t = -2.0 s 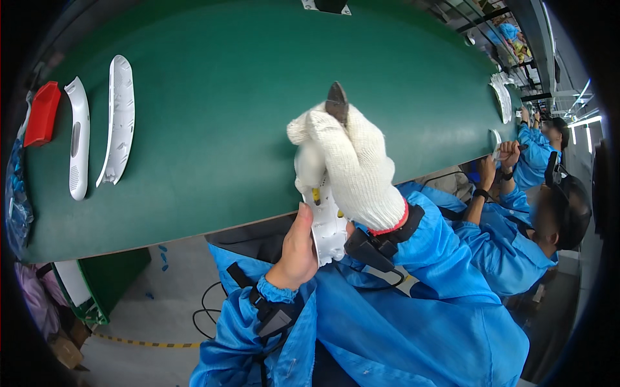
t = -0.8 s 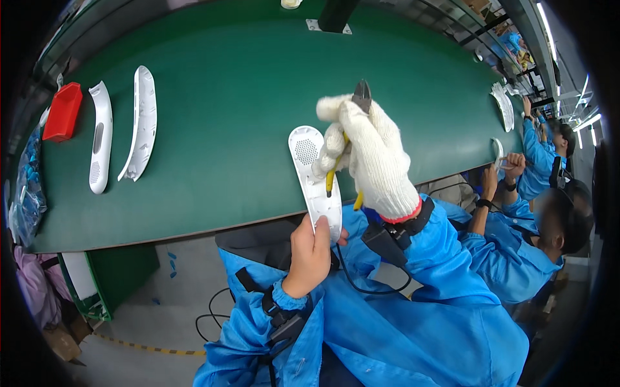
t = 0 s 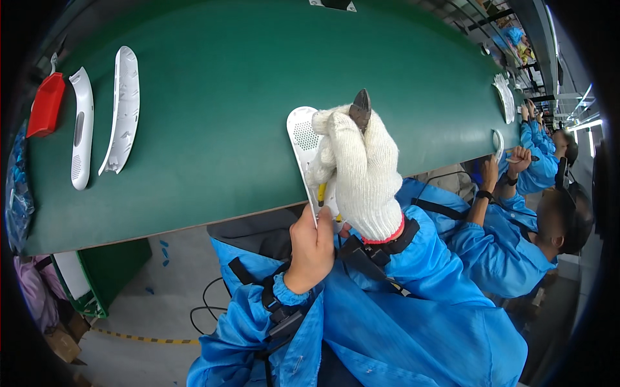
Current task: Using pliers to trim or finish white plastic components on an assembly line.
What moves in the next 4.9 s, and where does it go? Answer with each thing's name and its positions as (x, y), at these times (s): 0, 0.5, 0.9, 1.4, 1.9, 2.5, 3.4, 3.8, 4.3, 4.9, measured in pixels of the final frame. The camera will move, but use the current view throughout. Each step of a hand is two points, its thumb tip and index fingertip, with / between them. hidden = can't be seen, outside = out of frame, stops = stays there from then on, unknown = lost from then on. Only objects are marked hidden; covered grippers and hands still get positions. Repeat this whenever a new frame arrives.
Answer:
yellow-handled cutting pliers: (358, 120) (365, 127) (366, 118) (368, 121) (359, 113) (357, 111) (419, 113) (419, 126) (437, 127) (435, 135)
white plastic shell with grille: (310, 166) (312, 168) (313, 169) (314, 167) (312, 169) (314, 171) (357, 165) (365, 167) (376, 161) (373, 172)
left hand: (325, 207)/(332, 207) (324, 212)/(330, 201) (324, 208)/(335, 208) (326, 210)/(333, 209) (320, 207)/(335, 208) (321, 210)/(332, 210) (327, 226)/(321, 183) (316, 217)/(352, 166) (322, 209)/(363, 169) (314, 209)/(346, 174)
right hand: (339, 118)/(325, 124) (341, 121)/(329, 125) (345, 114)/(331, 119) (346, 121)/(333, 121) (345, 113)/(325, 125) (341, 114)/(324, 121) (405, 117)/(388, 89) (394, 135)/(384, 100) (411, 141)/(406, 104) (414, 138)/(404, 113)

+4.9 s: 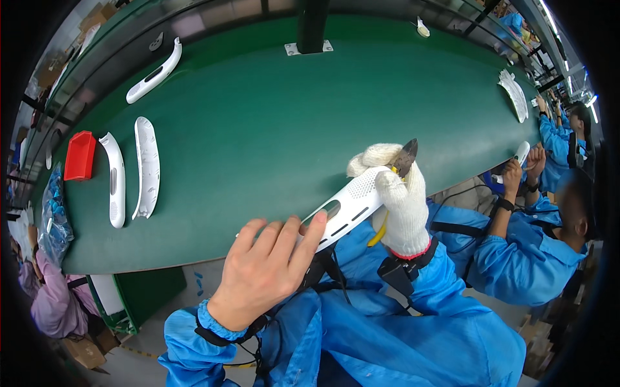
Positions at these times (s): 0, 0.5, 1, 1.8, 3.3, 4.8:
yellow-handled cutting pliers: (403, 164) (391, 151) (339, 160) (361, 155) (384, 99) (378, 98)
white plastic shell with grille: (341, 210) (334, 229) (333, 236) (336, 233) (200, 53) (253, 38)
white plastic shell with grille: (158, 74) (158, 74) (158, 74) (158, 74) (158, 74) (241, 2)
left hand: (294, 244)/(315, 214) (325, 255)/(336, 254) (328, 252)/(341, 251) (327, 252)/(339, 256) (169, 73)/(175, 65) (212, 75)/(207, 64)
right hand: (378, 173)/(371, 148) (374, 147)/(351, 159) (318, 156)/(311, 167) (315, 157)/(312, 168) (372, 92)/(360, 100) (366, 95)/(354, 101)

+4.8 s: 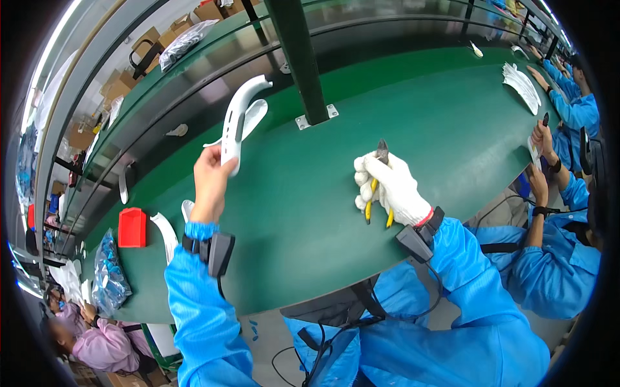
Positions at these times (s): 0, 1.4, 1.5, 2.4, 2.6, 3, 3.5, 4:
yellow-handled cutting pliers: (382, 159) (410, 212) (410, 212) (328, 234) (327, 237) (323, 236) stops
white plastic shell with grille: (236, 118) (325, 300) (327, 300) (335, 301) stops
left hand: (238, 162)/(232, 152) (336, 304)/(325, 280) (337, 306)/(327, 282) (325, 285)/(363, 274) (326, 284)/(363, 274) (327, 281)/(364, 274) (331, 284)/(360, 268) (325, 283)/(363, 273)
right hand: (370, 159)/(362, 166) (391, 209)/(378, 207) (388, 210)/(374, 207) (317, 245)/(312, 242) (315, 245)/(313, 249) (311, 244)/(310, 249) (306, 245)/(309, 248) (311, 240)/(311, 248)

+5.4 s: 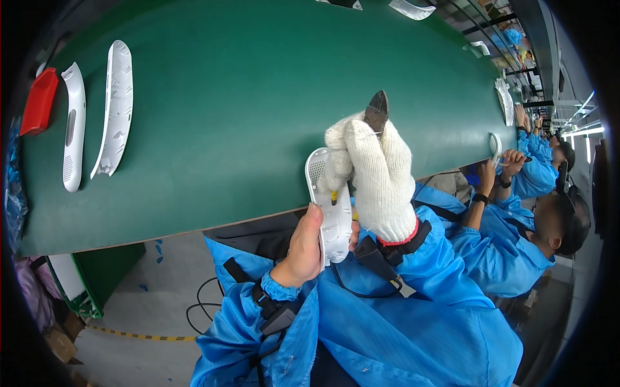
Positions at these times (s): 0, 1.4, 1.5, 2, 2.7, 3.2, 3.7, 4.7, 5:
yellow-handled cutting pliers: (374, 120) (384, 160) (379, 140) (400, 105) (384, 128) (394, 116) (376, 122) (371, 115) (367, 116)
white plastic shell with grille: (331, 208) (326, 209) (324, 209) (328, 178) stops
left hand: (309, 201)/(349, 202) (310, 202)/(335, 184) (320, 223)/(335, 201) (326, 209)/(336, 205) (331, 211)/(341, 205) (331, 208)/(342, 200) (330, 210)/(342, 203) (329, 206)/(341, 213) (329, 208)/(341, 214)
right hand: (355, 123)/(337, 135) (357, 155)/(346, 153) (354, 140)/(342, 141) (383, 102)/(359, 104) (366, 124)/(348, 127) (376, 109)/(357, 113) (357, 119)/(341, 123) (357, 112)/(339, 122) (352, 117)/(337, 123)

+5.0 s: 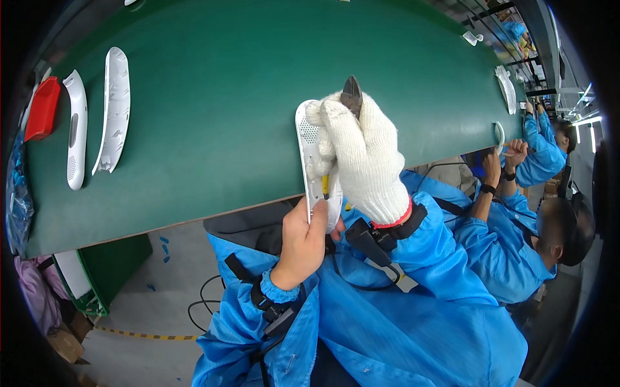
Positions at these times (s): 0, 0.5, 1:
yellow-handled cutting pliers: (351, 104) (360, 102) (374, 142)
right hand: (334, 105)/(321, 112) (341, 100)/(326, 109) (346, 140)/(335, 133)

